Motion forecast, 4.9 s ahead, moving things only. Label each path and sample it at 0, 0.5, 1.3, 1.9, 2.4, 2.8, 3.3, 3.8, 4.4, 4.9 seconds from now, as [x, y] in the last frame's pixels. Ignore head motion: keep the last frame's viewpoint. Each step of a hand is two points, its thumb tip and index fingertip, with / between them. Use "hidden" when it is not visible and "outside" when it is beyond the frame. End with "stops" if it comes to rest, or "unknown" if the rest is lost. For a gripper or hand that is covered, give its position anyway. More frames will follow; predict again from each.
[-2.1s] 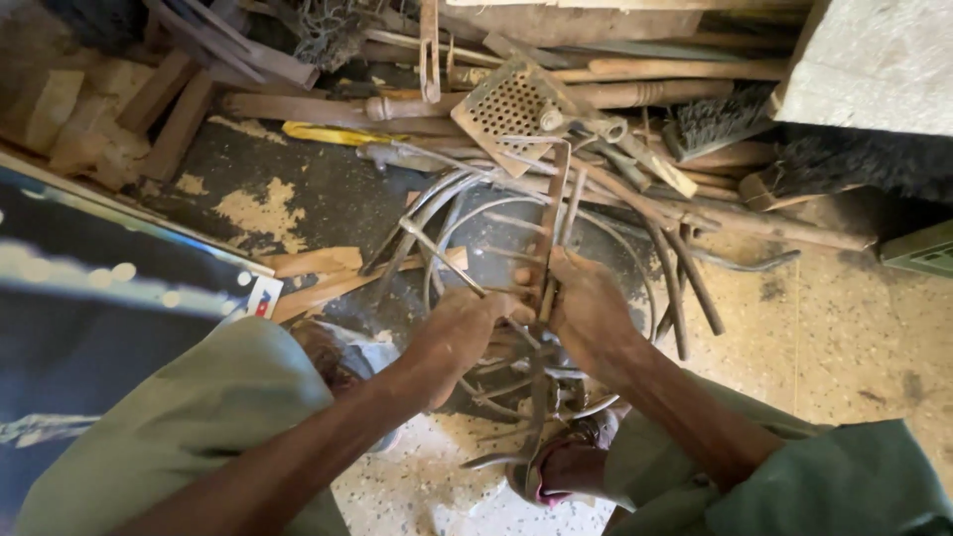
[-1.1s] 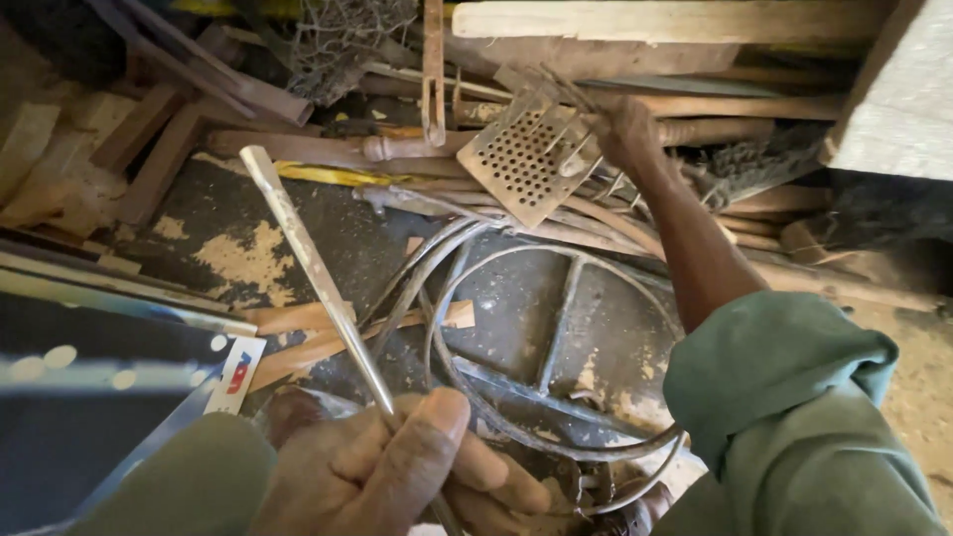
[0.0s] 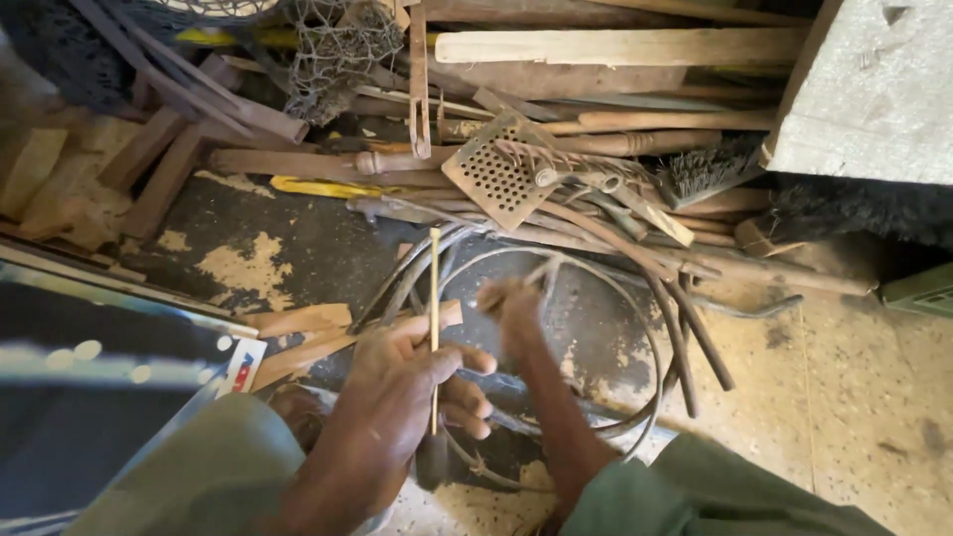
long screwdriver with black handle: [435, 350] [464, 353] [472, 307] [434, 180] [417, 123] outside [561, 331] hidden hidden hidden
left hand: [463, 349]/[467, 316] [484, 366]/[474, 328] [473, 328]/[484, 316] [468, 188]/[467, 216] [397, 128]/[402, 141] outside/[407, 24] [465, 358]/[469, 358] unknown
right hand: [508, 283]/[492, 289] [583, 213]/[572, 217] [494, 251]/[467, 263] [613, 210]/[600, 214] [452, 112]/[451, 111] outside/[520, 7] [623, 290]/[629, 323] unknown

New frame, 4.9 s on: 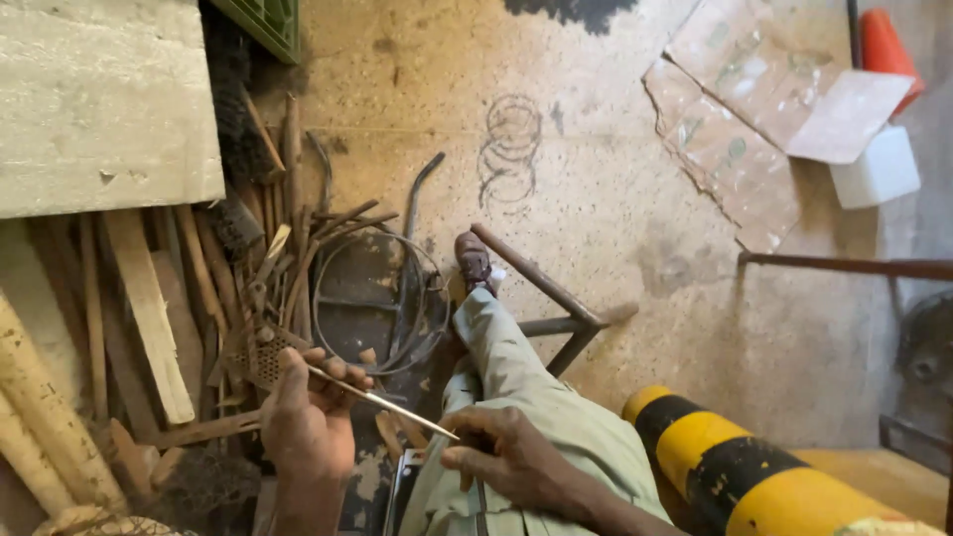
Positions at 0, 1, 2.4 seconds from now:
long screwdriver with black handle: [399, 411] [482, 304] [396, 420]
rusty metal pipe stand: [581, 316] [578, 325] [324, 294]
left hand: [283, 358]/[316, 363] [446, 269]/[460, 278] [353, 414]/[370, 402]
right hand: [436, 457]/[434, 457] [560, 325]/[577, 318] [314, 327]/[317, 324]

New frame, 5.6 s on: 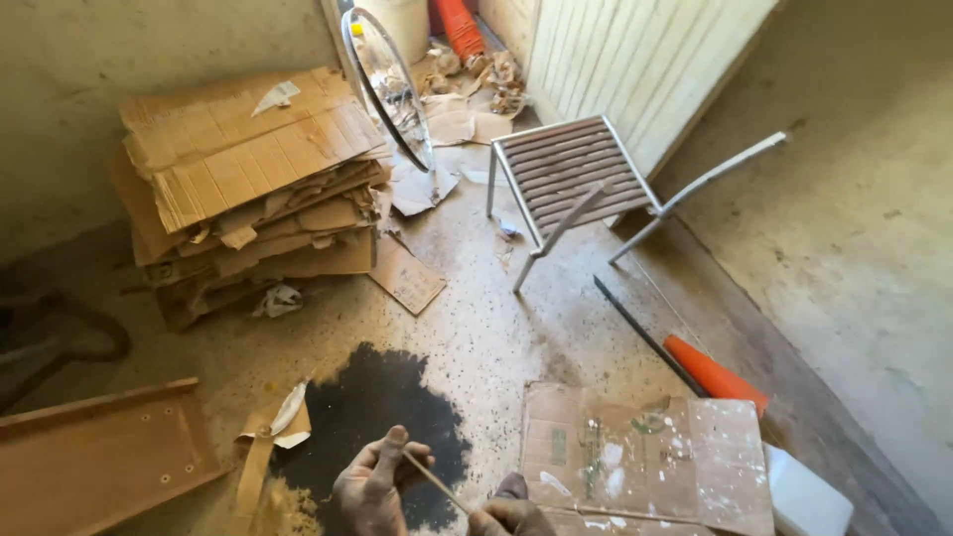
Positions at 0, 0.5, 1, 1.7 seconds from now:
long screwdriver with black handle: [439, 485] [401, 234] [400, 81] outside
left hand: [395, 425]/[408, 441] [373, 197]/[384, 212] [382, 50]/[380, 59] outside

